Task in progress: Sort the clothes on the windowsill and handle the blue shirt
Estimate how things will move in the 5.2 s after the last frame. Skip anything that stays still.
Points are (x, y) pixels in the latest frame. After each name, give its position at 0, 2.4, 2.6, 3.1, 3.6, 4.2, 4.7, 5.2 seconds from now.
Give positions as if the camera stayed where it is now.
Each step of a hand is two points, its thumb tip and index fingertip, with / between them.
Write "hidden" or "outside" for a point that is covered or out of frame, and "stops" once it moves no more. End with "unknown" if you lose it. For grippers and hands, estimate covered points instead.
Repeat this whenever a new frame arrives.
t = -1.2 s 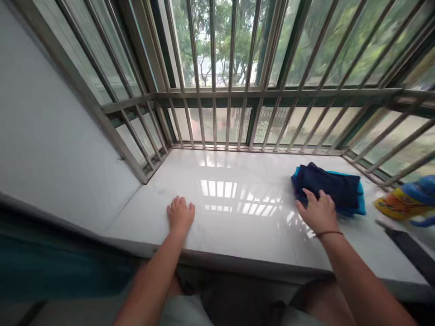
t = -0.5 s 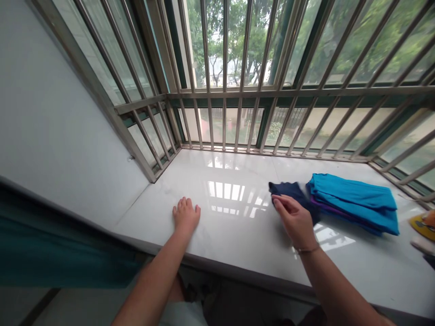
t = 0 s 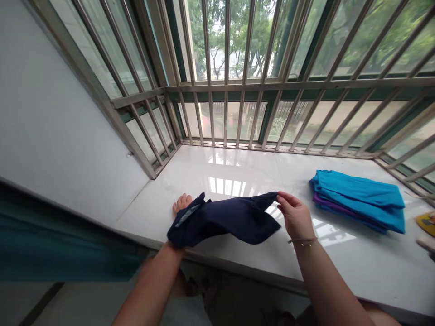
navy shirt with patterned patch: (228, 219) (331, 215) (300, 227) (291, 217) (183, 188) (168, 193) stops
right hand: (278, 197)/(278, 194) (304, 214)/(298, 203) (273, 235)/(272, 224) (301, 224)/(301, 223) (216, 213)/(215, 193) (325, 189)/(336, 185) (321, 199)/(327, 189) (325, 189)/(328, 190)

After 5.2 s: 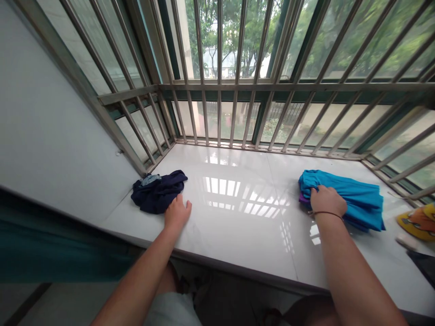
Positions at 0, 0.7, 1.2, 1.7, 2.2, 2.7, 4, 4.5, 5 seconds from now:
bright blue shirt: (344, 193) (345, 192) (345, 190) (299, 172) (239, 168) (238, 172) (242, 189) (249, 190) (247, 195)
left hand: (187, 201)/(184, 201) (187, 202)/(184, 201) (222, 187)/(222, 193) (241, 177)/(243, 176) (232, 174)/(232, 175) (219, 166)/(224, 165) (218, 163)/(222, 164) (242, 183)/(239, 177) (235, 185)/(241, 181)
right hand: (313, 189)/(316, 190) (307, 178)/(310, 178) (316, 182)/(316, 183) (269, 161)/(269, 163) (255, 166)/(254, 170) (262, 170)/(261, 173) (248, 189)/(248, 185) (266, 166)/(271, 171) (251, 186)/(250, 182)

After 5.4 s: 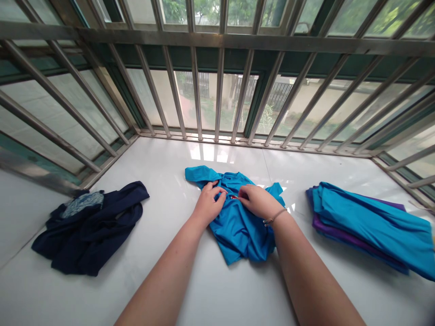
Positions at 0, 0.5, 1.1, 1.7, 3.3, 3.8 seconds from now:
bright blue shirt: (237, 222) (236, 222) (236, 222) (235, 222) (224, 214) (302, 165)
left hand: (226, 195)/(228, 195) (228, 192)/(227, 193) (225, 189)/(225, 193) (225, 190)/(224, 194) (221, 188)/(222, 186) (223, 189)/(229, 192)
right hand: (239, 197)/(241, 200) (233, 189)/(234, 194) (236, 185)/(239, 194) (229, 192)/(229, 196) (231, 210)/(225, 192) (304, 165)/(311, 165)

